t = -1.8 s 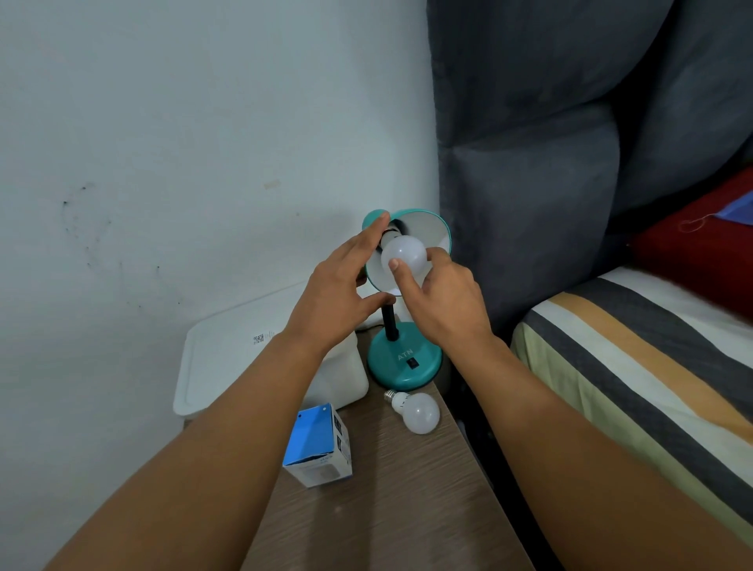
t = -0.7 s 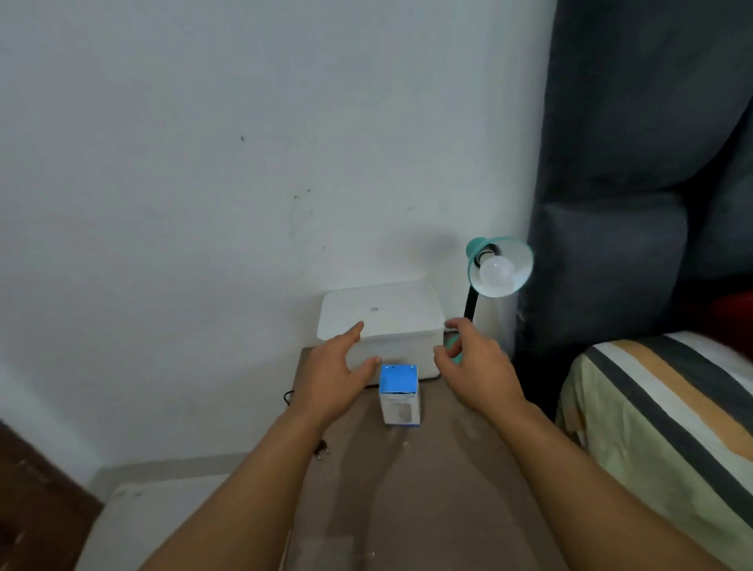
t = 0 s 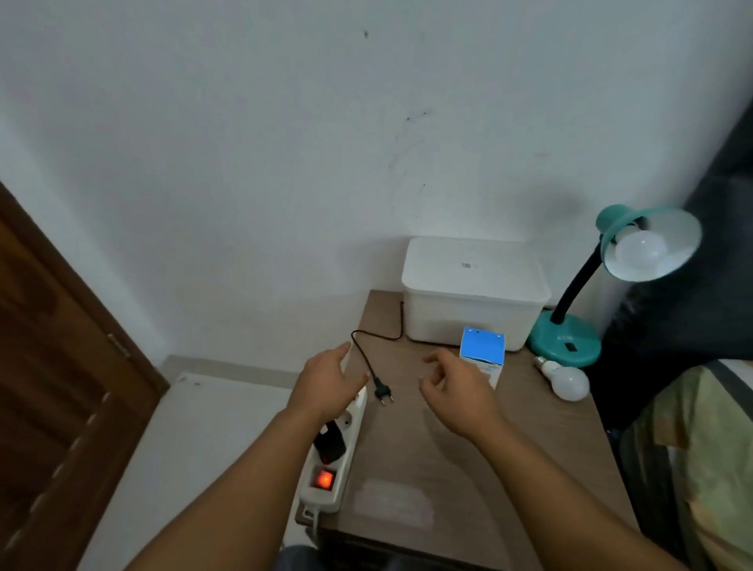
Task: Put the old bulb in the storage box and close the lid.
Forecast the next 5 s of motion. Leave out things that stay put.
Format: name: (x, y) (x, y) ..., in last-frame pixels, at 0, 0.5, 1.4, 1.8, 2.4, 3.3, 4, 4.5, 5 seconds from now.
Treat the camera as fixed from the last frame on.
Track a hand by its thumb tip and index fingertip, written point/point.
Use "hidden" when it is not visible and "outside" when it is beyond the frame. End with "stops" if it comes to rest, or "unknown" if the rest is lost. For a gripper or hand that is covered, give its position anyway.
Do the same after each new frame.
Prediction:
white plastic box lid: (472, 268) (472, 268) (471, 266) (479, 248) (505, 346) (485, 482) stops
left hand: (364, 370)/(346, 341) (402, 327)/(376, 303) (437, 298)/(421, 263) (441, 285)/(423, 238) (458, 405)/(443, 327) (442, 552)/(402, 456) (452, 551)/(398, 455) (439, 330)/(394, 298) (430, 291)/(400, 267)
right hand: (423, 374)/(423, 357) (448, 326)/(454, 309) (490, 297)/(538, 275) (499, 290)/(537, 261) (540, 418)/(585, 351) (524, 563)/(576, 489) (533, 534)/(578, 484) (566, 404)/(583, 372) (551, 389)/(576, 369)

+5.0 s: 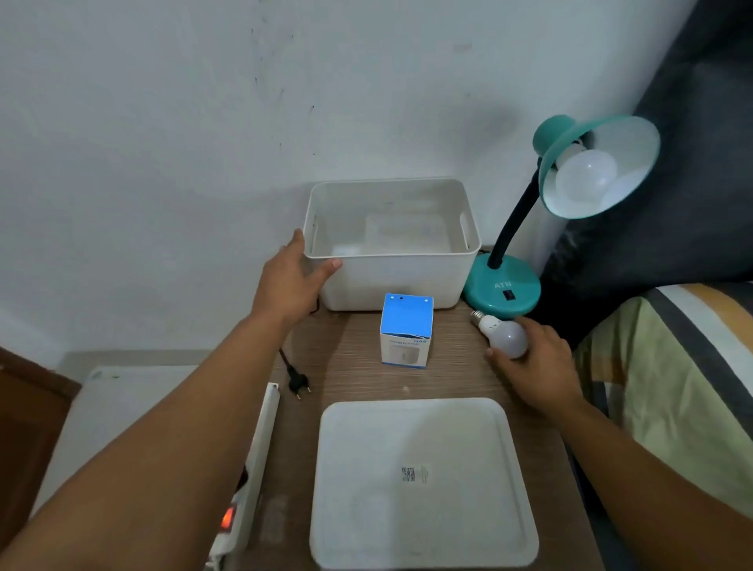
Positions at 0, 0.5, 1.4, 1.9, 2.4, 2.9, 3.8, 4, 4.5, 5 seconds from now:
white plastic box lid: (419, 478) (419, 478) (419, 478) (419, 478) (419, 478) (420, 469) (424, 420) (417, 357) (386, 228) (392, 218)
white light bulb: (504, 336) (509, 278) (423, 224) (428, 231) (428, 231) (428, 231) (428, 231) (428, 231) hidden hidden
left hand: (336, 257)/(299, 227) (338, 255)/(301, 228) (335, 257)/(298, 229) (334, 286)/(290, 245) (370, 505)/(324, 424) (355, 561)/(306, 466) (355, 522)/(307, 431) (344, 457)/(304, 372) (325, 290)/(283, 226) (339, 268)/(318, 214)
right hand: (488, 350)/(514, 322) (489, 304)/(519, 258) (412, 240)/(434, 218) (437, 255)/(466, 205) (488, 517)/(507, 423) (485, 565)/(523, 448) (496, 511)/(530, 407) (491, 441)/(519, 342) (443, 287)/(465, 215) (443, 265)/(452, 219)

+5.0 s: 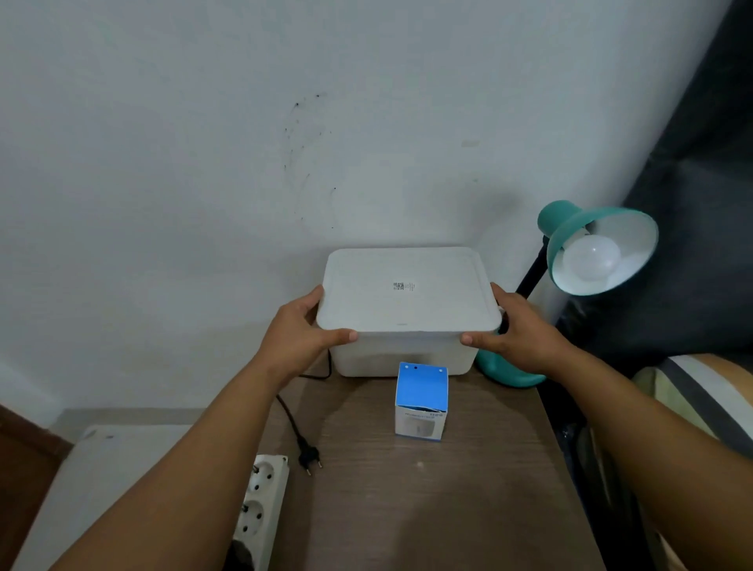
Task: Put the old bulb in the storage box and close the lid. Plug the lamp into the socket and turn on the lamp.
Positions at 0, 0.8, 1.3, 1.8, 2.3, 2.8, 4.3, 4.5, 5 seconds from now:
black plug with cord: (308, 454) (308, 454) (308, 454) (308, 454) (304, 449) (305, 448) (260, 477) stops
left hand: (356, 338)/(336, 284) (354, 335)/(337, 289) (302, 382)/(269, 347) (237, 499)/(230, 460) (237, 510)/(246, 472) (237, 508)/(245, 472) (238, 507)/(248, 474) (236, 507)/(249, 475) (233, 491)/(240, 437)
right hand: (458, 337)/(464, 290) (453, 333)/(462, 288) (453, 330)/(472, 287) (302, 432)/(301, 410) (298, 451)/(301, 443) (301, 450)/(298, 446) (259, 471)/(255, 459) (264, 472)/(260, 454) (370, 517)/(360, 488)

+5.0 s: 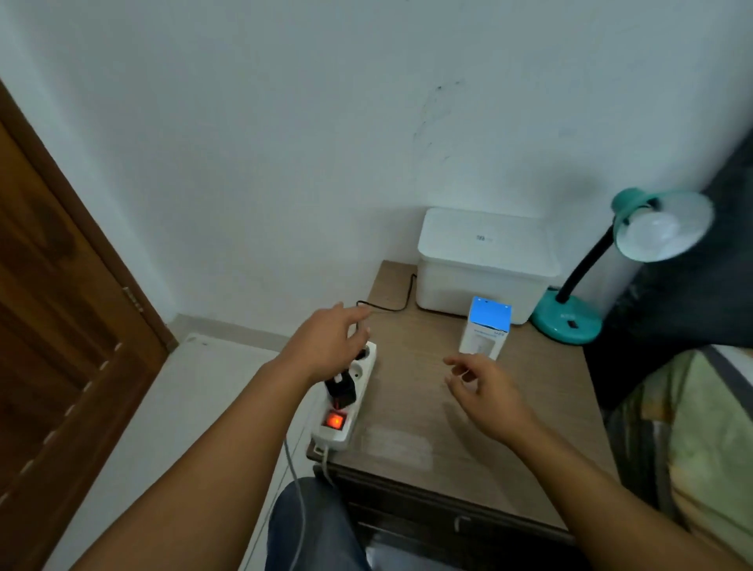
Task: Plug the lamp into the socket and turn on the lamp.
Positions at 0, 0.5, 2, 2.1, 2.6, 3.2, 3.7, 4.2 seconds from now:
left hand: (368, 327)/(371, 302) (543, 393)/(532, 360) (561, 363)/(543, 333) stops
right hand: (447, 375)/(441, 359) (583, 426)/(583, 403) (564, 353)/(583, 321) (564, 353)/(583, 321) (567, 353)/(582, 321) (566, 352)/(583, 320) (566, 352)/(582, 320) (564, 355)/(577, 321)

